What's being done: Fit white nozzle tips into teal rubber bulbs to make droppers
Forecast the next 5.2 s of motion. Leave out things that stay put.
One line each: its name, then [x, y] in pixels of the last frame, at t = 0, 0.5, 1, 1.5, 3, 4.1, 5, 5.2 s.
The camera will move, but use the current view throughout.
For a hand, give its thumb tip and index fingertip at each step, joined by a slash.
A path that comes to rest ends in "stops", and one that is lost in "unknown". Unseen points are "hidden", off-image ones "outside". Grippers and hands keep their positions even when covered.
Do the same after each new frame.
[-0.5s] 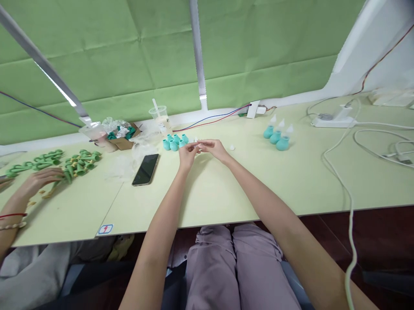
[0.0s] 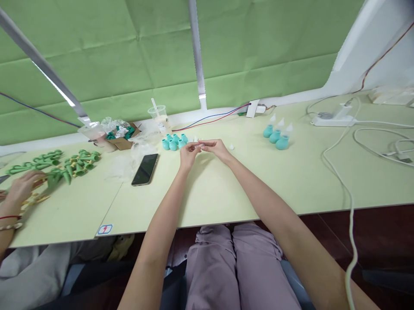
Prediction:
white nozzle tip: [201, 148] [200, 147] [202, 147] [201, 147] [200, 145] [206, 150] [211, 144] [212, 143]
translucent nozzle cap: [232, 146] [232, 146] [232, 146] [232, 146] [204, 143] [209, 149] [215, 142] [215, 142]
left hand: [203, 145]/[201, 144] [200, 144]/[203, 143] [203, 148]/[205, 143] [203, 147]/[203, 142] [201, 147]/[201, 143] [206, 151]/[207, 148] [186, 147]/[186, 146] [183, 147]/[182, 147]
right hand: [201, 149]/[198, 142] [204, 145]/[201, 141] [203, 145]/[201, 142] [207, 138]/[205, 137] [204, 144]/[206, 141] [207, 149]/[208, 147] [214, 140]/[212, 142] [214, 140]/[212, 141]

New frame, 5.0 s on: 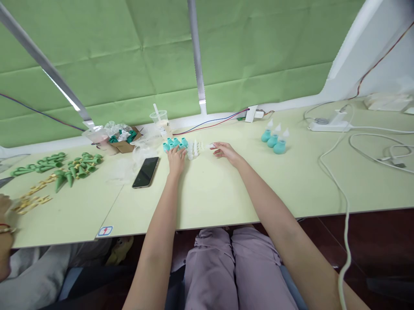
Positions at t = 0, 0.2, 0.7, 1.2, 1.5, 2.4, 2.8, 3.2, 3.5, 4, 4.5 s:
teal rubber bulb: [182, 147] [180, 150] [186, 147] [201, 154] [199, 153] [198, 154] [199, 156] [199, 150] [205, 147] [224, 146] [228, 139]
white nozzle tip: [211, 147] [211, 147] [212, 147] [207, 149] [206, 150] [205, 155] [205, 155] [202, 144] [211, 140] [227, 139] [231, 133]
translucent nozzle cap: [214, 146] [215, 146] [214, 146] hidden hidden hidden hidden [205, 138] [214, 136] [228, 134] hidden
left hand: [186, 151]/[186, 149] [183, 150]/[182, 150] [189, 147]/[187, 146] [207, 155]/[201, 150] [205, 153]/[202, 150] [202, 155]/[201, 151] [206, 156]/[204, 151] [189, 143]/[194, 143] [182, 142]/[184, 142] [177, 145]/[179, 146] [177, 145]/[181, 147]
right hand: [213, 144]/[212, 145] [213, 144]/[212, 145] [213, 144]/[211, 142] [209, 147]/[209, 145] [208, 148]/[208, 146] [204, 154]/[203, 151] [204, 153]/[202, 150] [197, 155]/[195, 147] [204, 147]/[204, 143] [222, 142]/[224, 142] [226, 138]/[228, 135]

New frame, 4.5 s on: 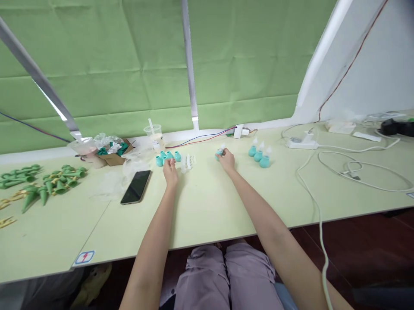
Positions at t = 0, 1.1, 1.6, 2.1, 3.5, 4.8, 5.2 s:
teal rubber bulb: [220, 154] hidden hidden hidden hidden [246, 147] [246, 147]
white nozzle tip: [223, 148] hidden hidden hidden hidden [248, 140] [248, 140]
left hand: [172, 159]/[175, 161] [175, 159]/[179, 163] [175, 159]/[179, 163] stops
right hand: [218, 153]/[220, 150] [246, 139]/[252, 133] [247, 141]/[255, 133] unknown

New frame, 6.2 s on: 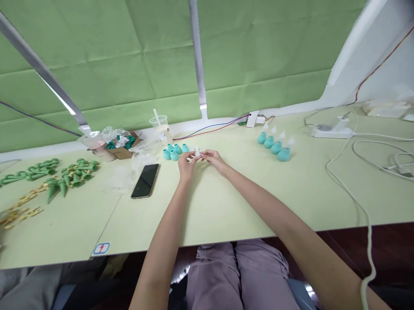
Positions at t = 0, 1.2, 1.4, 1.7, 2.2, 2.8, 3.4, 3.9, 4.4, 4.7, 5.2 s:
white nozzle tip: [197, 154] [199, 161] [206, 161] [206, 162] [208, 162] [208, 163] [209, 163] [210, 165] [212, 167] [211, 164] [211, 160]
left hand: [200, 156]/[198, 154] [203, 159]/[201, 157] [208, 164]/[207, 160] [208, 164]/[207, 161] [208, 163]/[209, 162] [207, 163]/[209, 162] [208, 162]/[208, 163] [209, 163]/[210, 165] [211, 165]/[210, 169] [211, 163]/[210, 164] [213, 161]/[212, 156]
right hand: [200, 154]/[200, 155] [208, 156]/[207, 155] [211, 158]/[210, 158] [210, 159]/[209, 160] [211, 162]/[212, 161] [212, 162]/[211, 162] [212, 163]/[212, 162] [212, 165]/[211, 161] [214, 167]/[213, 165] [213, 165]/[213, 163] [213, 159]/[210, 161]

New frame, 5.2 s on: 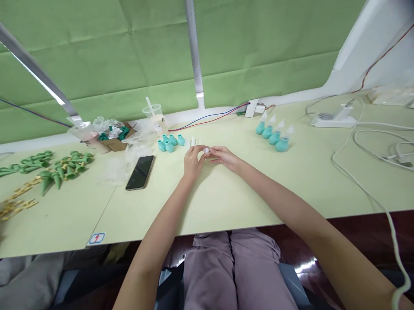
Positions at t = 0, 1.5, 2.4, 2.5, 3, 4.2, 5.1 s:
white nozzle tip: [206, 151] [190, 152] [202, 156] [203, 156] [204, 155] stops
left hand: [207, 152]/[207, 147] [199, 152]/[194, 148] [207, 160]/[204, 154] [207, 159]/[204, 153] [207, 158]/[206, 152] stops

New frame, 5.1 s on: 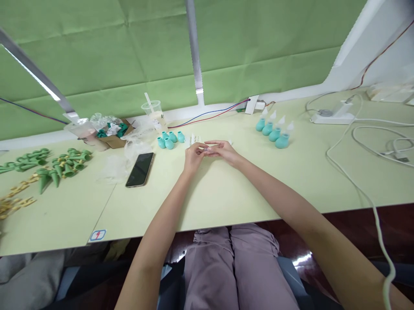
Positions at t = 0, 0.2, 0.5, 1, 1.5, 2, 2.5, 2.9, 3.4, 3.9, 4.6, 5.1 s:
teal rubber bulb: [169, 144] [169, 144] [169, 144] [169, 144] [169, 144] [169, 144] [169, 144] [169, 144] [169, 144] [168, 144] [172, 145] [204, 153]
white nozzle tip: [206, 150] [207, 151] [203, 148] [203, 151] [204, 150] [205, 148] [207, 151] [210, 153] [210, 150] [209, 151] [210, 150] [214, 144]
translucent nozzle cap: [230, 143] [230, 143] [230, 143] [230, 143] [229, 142] [211, 146] [210, 150] [213, 152] [214, 149] [213, 150] [214, 149] [217, 144]
left hand: [209, 152]/[208, 149] [210, 151]/[207, 147] [206, 147]/[202, 140] [204, 146]/[204, 140] [209, 150]/[207, 147] [209, 149]/[209, 146] [207, 152]/[210, 150] [208, 154]/[212, 152] [208, 150]/[207, 140] [175, 149]/[173, 142] [177, 144]/[175, 142] [211, 157]/[208, 149]
right hand: [207, 149]/[204, 143] [207, 148]/[204, 141] [207, 146]/[203, 141] [231, 135]/[226, 132] [225, 141]/[225, 142] [211, 146]/[212, 143] [211, 150]/[210, 148] [212, 153]/[212, 151] [211, 147]/[211, 145] [212, 147]/[212, 146] [212, 147]/[212, 146] [216, 142]/[215, 140]

